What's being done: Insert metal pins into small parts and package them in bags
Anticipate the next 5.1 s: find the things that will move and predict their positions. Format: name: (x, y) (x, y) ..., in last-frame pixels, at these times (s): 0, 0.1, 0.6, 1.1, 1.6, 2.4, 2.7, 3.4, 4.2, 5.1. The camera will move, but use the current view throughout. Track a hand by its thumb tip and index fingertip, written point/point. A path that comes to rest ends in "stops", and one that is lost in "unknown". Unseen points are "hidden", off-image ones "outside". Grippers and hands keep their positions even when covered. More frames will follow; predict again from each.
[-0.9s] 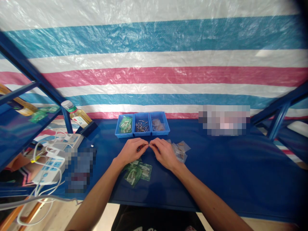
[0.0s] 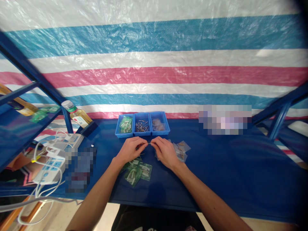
small metal pin: (149, 143) (149, 143) (149, 140) (137, 130) hidden hidden hidden hidden hidden hidden
left hand: (147, 145)/(148, 145) (146, 144)/(147, 145) (145, 142)/(145, 143) (137, 132)/(137, 130) (141, 137)/(143, 135) (147, 145)/(149, 144) (148, 147)/(149, 147) stops
right hand: (153, 144)/(151, 146) (153, 143)/(151, 146) (154, 142)/(152, 142) (151, 146)/(147, 145) (146, 150)/(143, 151) (151, 144)/(148, 146) (150, 146)/(146, 147) (150, 146)/(148, 145) stops

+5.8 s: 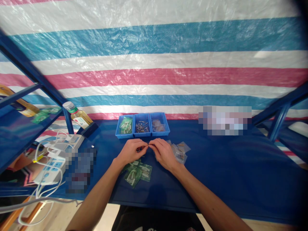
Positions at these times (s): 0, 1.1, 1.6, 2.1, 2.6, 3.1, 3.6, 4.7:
small metal pin: (148, 145) (149, 145) (149, 144) (150, 144) (149, 143) (150, 142) (150, 143) (139, 132)
left hand: (147, 147)/(148, 149) (147, 147)/(148, 147) (147, 147)/(148, 147) (146, 146)/(147, 146) (146, 145)/(147, 146) (145, 144)/(146, 145) (145, 144)/(146, 145) (137, 134)/(137, 133)

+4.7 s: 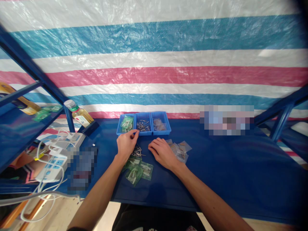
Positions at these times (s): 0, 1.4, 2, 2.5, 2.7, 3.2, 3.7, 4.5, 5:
left hand: (138, 132)/(138, 132) (145, 142)/(147, 139) (149, 146)/(149, 146) stops
right hand: (150, 148)/(149, 150) (145, 152)/(147, 154) (151, 144)/(150, 147) (152, 145)/(148, 143) (152, 144)/(150, 145) stops

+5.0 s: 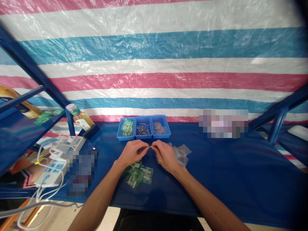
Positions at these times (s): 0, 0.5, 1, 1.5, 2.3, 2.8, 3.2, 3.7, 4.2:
small metal pin: (151, 147) (150, 146) (150, 146) (150, 140) hidden hidden hidden hidden hidden
small metal pin: hidden hidden hidden hidden hidden hidden (144, 156) (149, 146) (150, 147)
left hand: (148, 148)/(149, 148) (148, 148)/(149, 149) (148, 148)/(149, 149) (146, 142)/(146, 143) (140, 138)/(141, 136) (140, 138)/(142, 136) (143, 141)/(145, 138) (148, 148)/(150, 148) (148, 149)/(149, 149)
right hand: (154, 147)/(152, 149) (154, 148)/(152, 149) (154, 147)/(152, 149) (157, 143)/(155, 144) (146, 159)/(142, 158) (148, 158)/(143, 159) (149, 154)/(147, 156) (152, 148)/(149, 148) (152, 149)/(149, 149)

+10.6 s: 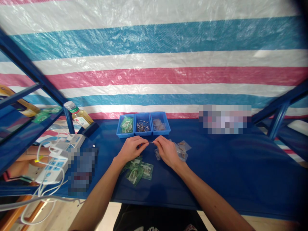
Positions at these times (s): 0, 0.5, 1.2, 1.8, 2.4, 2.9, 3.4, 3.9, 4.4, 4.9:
small clear plastic bag: hidden hidden (161, 152) (152, 145) stops
left hand: (148, 145)/(149, 144) (145, 140)/(146, 140) (140, 138)/(142, 136) (151, 149)/(151, 144) (149, 147)/(150, 147) stops
right hand: (155, 141)/(155, 146) (157, 141)/(154, 137) (159, 151)/(159, 147) (155, 143)/(156, 145) (152, 145)/(152, 148) (151, 146)/(151, 148) (151, 147)/(151, 151) (150, 148)/(150, 150) (150, 148)/(153, 152) (150, 148)/(153, 153)

